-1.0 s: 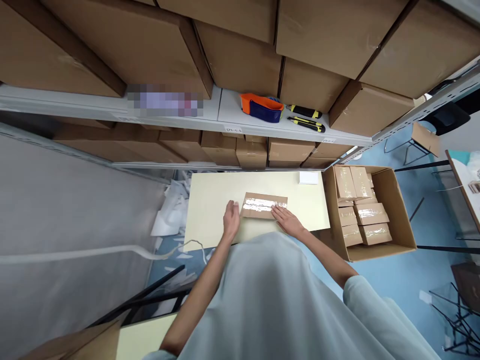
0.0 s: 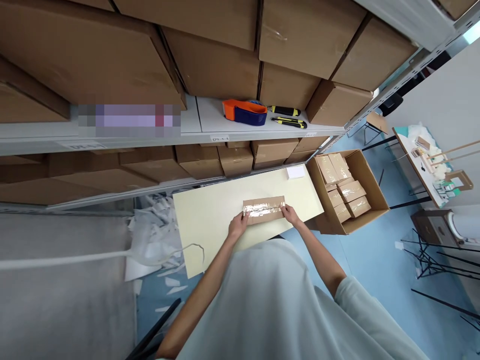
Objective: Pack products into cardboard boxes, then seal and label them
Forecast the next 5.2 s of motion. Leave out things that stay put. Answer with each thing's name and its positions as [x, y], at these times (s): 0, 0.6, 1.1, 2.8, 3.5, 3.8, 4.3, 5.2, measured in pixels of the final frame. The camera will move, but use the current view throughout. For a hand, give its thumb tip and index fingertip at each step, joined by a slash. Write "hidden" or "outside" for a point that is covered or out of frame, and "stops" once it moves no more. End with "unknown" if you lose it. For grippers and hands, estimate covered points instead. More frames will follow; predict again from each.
small taped cardboard box: [264, 209] [263, 215] [280, 203] [350, 162] [347, 165] [347, 165] [347, 165] hidden
left hand: [248, 213]/[249, 217] [254, 233]/[246, 218] [274, 213]/[267, 205] unknown

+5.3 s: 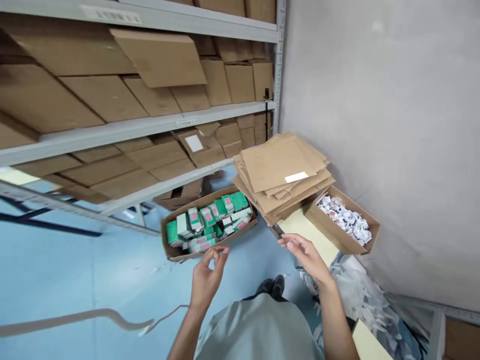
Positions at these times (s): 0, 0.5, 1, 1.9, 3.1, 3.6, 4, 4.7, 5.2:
green and pink product box: [219, 208] [219, 208] [219, 208] [219, 208] [217, 211] [217, 211] [208, 221] [188, 208] [238, 238]
left hand: [228, 249]/[214, 268] [180, 266]/[169, 294] [87, 267]/[69, 295] [173, 213]/[177, 217] [213, 216]/[213, 217] [206, 218]/[214, 218] [204, 230]/[212, 229] [184, 229]/[189, 226] [220, 236]/[224, 237]
right hand: [288, 244]/[280, 239] [248, 252]/[244, 251] [147, 239]/[146, 239] [179, 197]/[178, 193] [209, 206]/[211, 202] [209, 207]/[210, 202] [198, 218]/[199, 214] [173, 212]/[178, 205] [215, 253]/[226, 238]

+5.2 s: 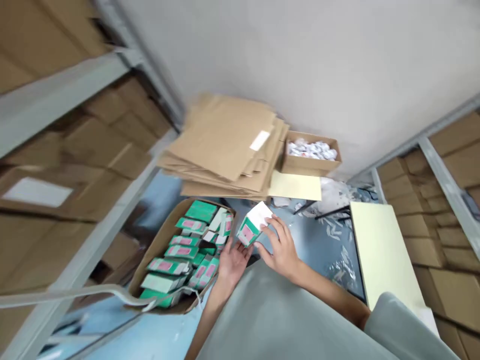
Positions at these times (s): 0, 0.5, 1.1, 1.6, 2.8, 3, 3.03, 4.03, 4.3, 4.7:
green and pink product box: [253, 224] [360, 232] [414, 228] [427, 234] [414, 246] [413, 245] [412, 245] [431, 252] [436, 251] [440, 250]
left hand: [235, 238]/[240, 235] [330, 215]/[332, 219] [393, 210]/[383, 213] [413, 215]/[403, 217] [404, 233]/[400, 228] [403, 232]/[400, 227] [403, 232]/[400, 227] [409, 245]/[399, 245] [417, 247]/[403, 244] [418, 244]/[403, 245]
right hand: [258, 243]/[257, 227] [371, 259]/[385, 252] [425, 251]/[425, 251] [436, 257]/[430, 259] [421, 264]/[410, 266] [418, 261]/[408, 264] [417, 261]/[408, 264] [447, 256]/[443, 257] [454, 256]/[448, 257] [468, 261]/[455, 260]

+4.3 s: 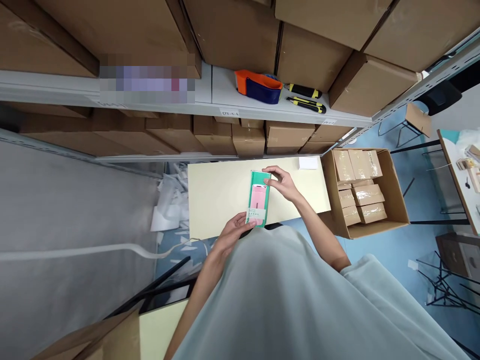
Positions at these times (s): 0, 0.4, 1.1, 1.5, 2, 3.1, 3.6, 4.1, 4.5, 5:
green and pink product box: [259, 198] [257, 200] [268, 198] [262, 200] [258, 202] [251, 205] [259, 201] [259, 200] [257, 200] [263, 202]
left hand: [256, 222]/[253, 215] [253, 225]/[254, 217] [255, 215]/[255, 205] [257, 219]/[252, 208] [244, 224]/[251, 212] [241, 230]/[249, 218] [247, 222]/[249, 206] [255, 221]/[247, 207] [254, 221]/[249, 206] [252, 221]/[252, 207]
right hand: [263, 180]/[264, 173] [268, 177]/[266, 170] [274, 178]/[277, 175] [266, 179]/[270, 176] [268, 182]/[265, 172] [267, 182]/[264, 170] [263, 185]/[267, 174] [262, 185]/[268, 175] [264, 184]/[266, 171] [261, 185]/[265, 177]

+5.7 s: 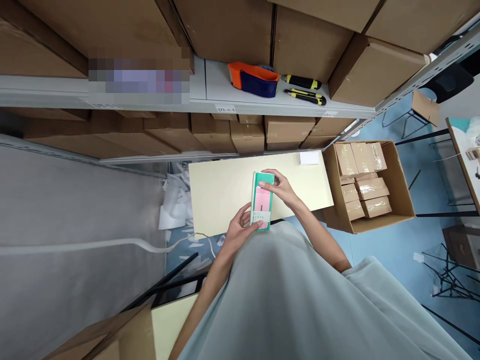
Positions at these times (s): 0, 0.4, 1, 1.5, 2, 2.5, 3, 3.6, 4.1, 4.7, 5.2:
green and pink product box: [262, 201] [256, 204] [259, 202] [259, 199] [255, 203] [260, 198] [255, 202] [259, 198] [256, 200] [239, 200] [218, 189]
left hand: [262, 220]/[253, 203] [247, 226]/[253, 218] [248, 224]/[253, 213] [258, 219]/[249, 203] [247, 226]/[253, 219] [251, 222]/[243, 201] [248, 226]/[248, 206] [250, 222]/[244, 205] [251, 222]/[242, 207] [234, 218]/[224, 209] [202, 202]/[198, 195]
right hand: [259, 184]/[262, 174] [265, 184]/[260, 173] [265, 183]/[265, 174] [261, 186]/[264, 176] [263, 188]/[259, 173] [259, 189]/[263, 176] [261, 186]/[261, 175] [258, 185]/[263, 175] [253, 186]/[258, 177] [228, 194]/[238, 178] [207, 203]/[217, 194]

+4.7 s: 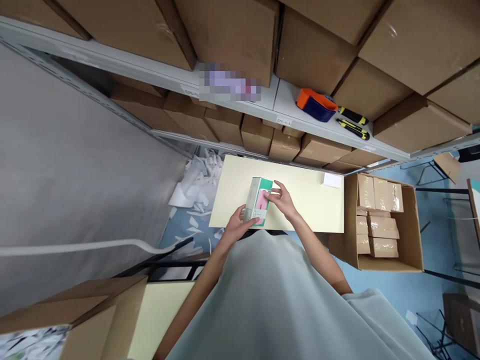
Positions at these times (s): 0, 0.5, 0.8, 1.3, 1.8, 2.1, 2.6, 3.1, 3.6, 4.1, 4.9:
green and pink product box: [258, 201] [242, 185] [247, 190] [240, 182] [238, 178] stops
left hand: [259, 218]/[250, 206] [235, 194]/[230, 187] [231, 199]/[231, 184] [227, 189]/[227, 186] unknown
right hand: [263, 194]/[271, 182] [239, 197]/[247, 191] [231, 195]/[242, 186] [231, 194]/[235, 189] [231, 203]/[236, 198] [227, 231]/[228, 221] [202, 324]/[201, 302] outside outside outside outside

